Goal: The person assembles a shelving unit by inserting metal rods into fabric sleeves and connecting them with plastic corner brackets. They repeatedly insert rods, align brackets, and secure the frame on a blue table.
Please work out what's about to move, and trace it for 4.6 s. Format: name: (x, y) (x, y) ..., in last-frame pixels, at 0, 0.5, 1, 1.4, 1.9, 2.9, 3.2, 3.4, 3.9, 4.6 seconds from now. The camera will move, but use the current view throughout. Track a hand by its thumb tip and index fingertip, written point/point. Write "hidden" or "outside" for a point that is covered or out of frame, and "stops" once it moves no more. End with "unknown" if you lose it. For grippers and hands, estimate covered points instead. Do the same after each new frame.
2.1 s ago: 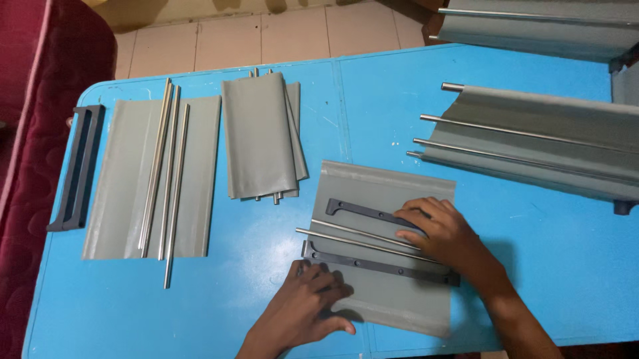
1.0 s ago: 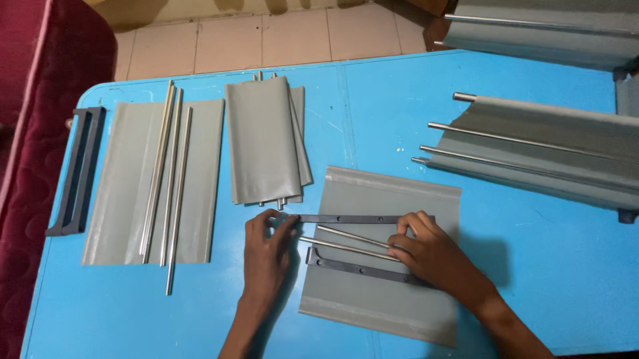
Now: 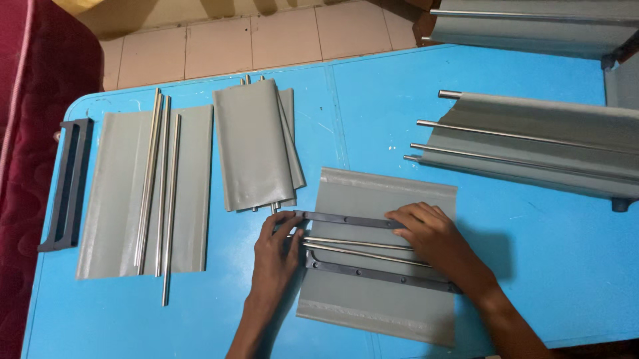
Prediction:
short grey fabric sheet: (381, 255) (381, 255) (385, 257) (387, 256) (387, 256) (359, 273) (317, 280) (286, 285) (254, 296) (249, 296)
dark plastic bracket: (367, 222) (383, 228) (388, 229) (392, 226) (391, 222) (357, 239) (310, 262) (276, 274) (236, 287) hidden
dark plastic bracket: (380, 276) (380, 276) (380, 276) (380, 276) (380, 276) (359, 290) (322, 297) hidden hidden hidden
short metal rod: (379, 245) (368, 244) (378, 243) (382, 242) (383, 241) (350, 255) (302, 270) (274, 288) (243, 290) hidden
short metal rod: (379, 256) (379, 256) (384, 253) (380, 248) (366, 252) (366, 252) (310, 265) (285, 282) (257, 284) hidden
left hand: (299, 230)/(301, 218) (301, 237)/(297, 223) (304, 235)/(306, 226) (295, 239)/(309, 230) (310, 231)/(312, 224) (290, 304)/(286, 296) (257, 308)/(249, 304) (223, 307)/(217, 306) (193, 303)/(183, 299) (197, 303)/(168, 293)
right hand: (394, 236)/(390, 219) (416, 242)/(408, 227) (408, 213)/(403, 196) (388, 239)/(383, 222) (384, 234)/(381, 216) (368, 240)/(364, 221) (317, 254)/(308, 238) (280, 260)/(271, 247) (253, 283)/(256, 265) (266, 298)/(259, 285)

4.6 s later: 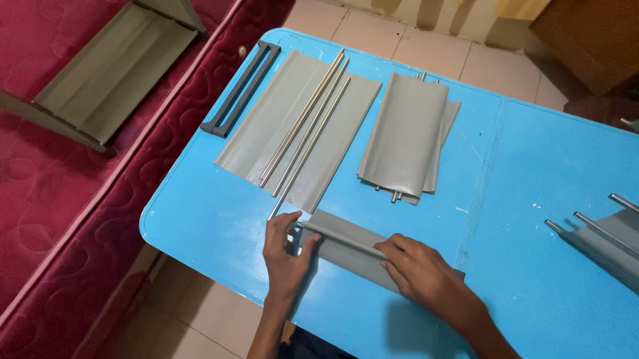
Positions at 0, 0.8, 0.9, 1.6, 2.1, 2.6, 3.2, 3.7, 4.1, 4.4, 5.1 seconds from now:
short grey fabric sheet: (371, 256) (351, 253) (347, 253) (234, 243) (216, 231) (223, 221) (241, 225) (241, 225) hidden hidden hidden
dark plastic bracket: hidden hidden hidden hidden (261, 245) (245, 234) (245, 234) hidden hidden hidden hidden
long grey fabric panel with edge rods: (609, 247) (609, 247) (609, 247) (609, 247) (609, 247) (609, 247) (609, 247) (609, 247) (609, 247) (593, 260) (552, 243)
left hand: (318, 236)/(302, 215) (282, 229)/(284, 217) (280, 229)/(284, 218) (185, 229)/(182, 216) (162, 223)/(151, 207) (153, 244)/(137, 237) (305, 227)/(301, 218) (516, 259)/(516, 238) outside outside outside
right hand: (384, 266)/(381, 252) (390, 275)/(384, 258) (383, 274)/(377, 258) (256, 261)/(253, 246) (222, 234)/(225, 200) (275, 198)/(275, 168) (369, 207)/(370, 193) (580, 275)/(573, 263) outside outside outside

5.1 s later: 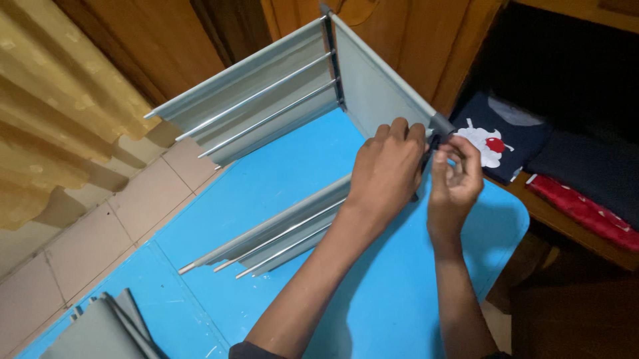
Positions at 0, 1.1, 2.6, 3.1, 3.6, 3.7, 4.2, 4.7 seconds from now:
long grey fabric panel with edge rods: (319, 214) (314, 216) (302, 219) (307, 216) (312, 223) (308, 224) (295, 190) (303, 205)
left hand: (416, 157)/(413, 143) (427, 144)/(416, 143) (409, 153)/(404, 144) (405, 156)/(404, 144) (401, 211)/(407, 199) (396, 206)/(400, 193) (342, 127)/(349, 112) (338, 158)/(346, 146)
right hand: (440, 154)/(446, 142) (446, 129)/(431, 125) (448, 127)/(431, 123) (437, 143)/(426, 128) (428, 153)/(429, 138) (419, 155)/(427, 141) (412, 161)/(413, 150) (408, 171)/(422, 164)

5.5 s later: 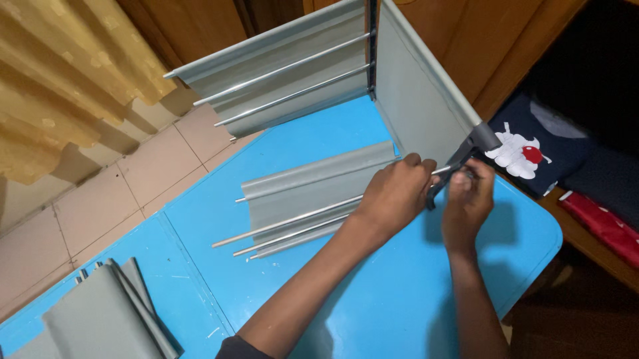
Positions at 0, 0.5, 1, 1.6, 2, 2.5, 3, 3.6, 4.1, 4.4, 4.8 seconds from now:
long grey fabric panel with edge rods: (324, 197) (324, 197) (329, 193) (330, 200) (329, 196) (326, 196) (315, 215) (287, 253) (262, 300) (262, 312) (277, 314)
left hand: (437, 181)/(430, 174) (405, 232)/(419, 214) (419, 202)/(419, 190) (426, 201)/(418, 194) (425, 200)/(419, 195) (422, 203)/(412, 202) (410, 251)/(405, 245) (332, 351)/(347, 338) outside outside outside
right hand: (456, 173)/(464, 161) (441, 188)/(442, 178) (433, 194)/(434, 187) (436, 192)/(437, 187) (437, 190)/(437, 191) (441, 189)/(436, 184) (438, 190)/(440, 190) (411, 242)/(424, 223) (294, 306)/(304, 274) (302, 303)/(309, 291) (325, 302)/(319, 270)

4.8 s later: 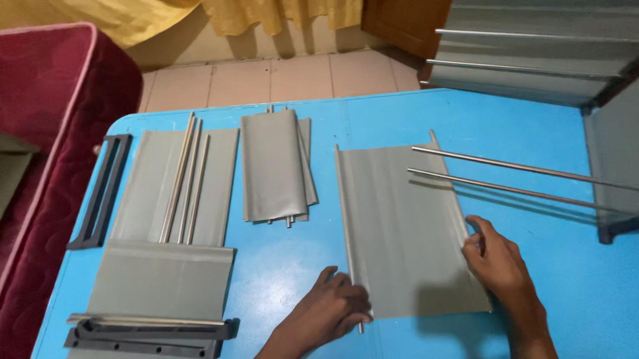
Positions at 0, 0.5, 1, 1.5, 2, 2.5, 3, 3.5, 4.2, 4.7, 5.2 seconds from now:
long grey fabric panel with edge rods: (409, 229) (403, 235) (396, 244) (404, 241) stops
long metal rod: (534, 171) (534, 171) (534, 171) (534, 171) (534, 171) (515, 176) (509, 179) (511, 175) (475, 189) (450, 197) (495, 188)
left hand: (368, 325)/(363, 317) (360, 269)/(358, 255) (353, 273)/(353, 255) (364, 252)/(358, 240) (506, 211)/(509, 197) outside outside outside (625, 197)/(632, 179) (621, 185)/(625, 173) (603, 105)/(611, 89)
right hand: (469, 243)/(472, 218) (450, 244)/(458, 223) (423, 247)/(428, 228) (407, 247)/(408, 230) (590, 224)/(576, 212) outside outside/(636, 199) outside outside/(634, 201) (635, 233)/(637, 235) (500, 212)/(478, 215)

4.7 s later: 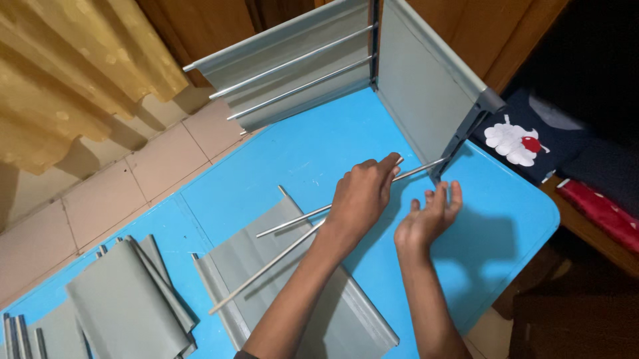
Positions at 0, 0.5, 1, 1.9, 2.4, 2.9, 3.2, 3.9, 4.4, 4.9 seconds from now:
long metal rod: (308, 235) (337, 206) (303, 226) (298, 297) (297, 303) (294, 299) (289, 306) (295, 306) stops
left hand: (396, 172)/(395, 158) (332, 129)/(335, 110) (225, 157)/(224, 143) (222, 304)/(205, 286) (231, 306)/(220, 291) (232, 305)/(224, 293) (232, 304)/(225, 293) (232, 305)/(227, 293) (222, 311)/(205, 292) (216, 311)/(209, 296)
right hand: (442, 185)/(449, 181) (335, 242)/(327, 248) (318, 281)/(315, 279) (272, 336)/(298, 332) (268, 335)/(288, 340) (248, 319)/(256, 306) (239, 309)/(242, 301) (245, 298)/(247, 290) (236, 295)/(240, 285) (238, 295)/(241, 283)

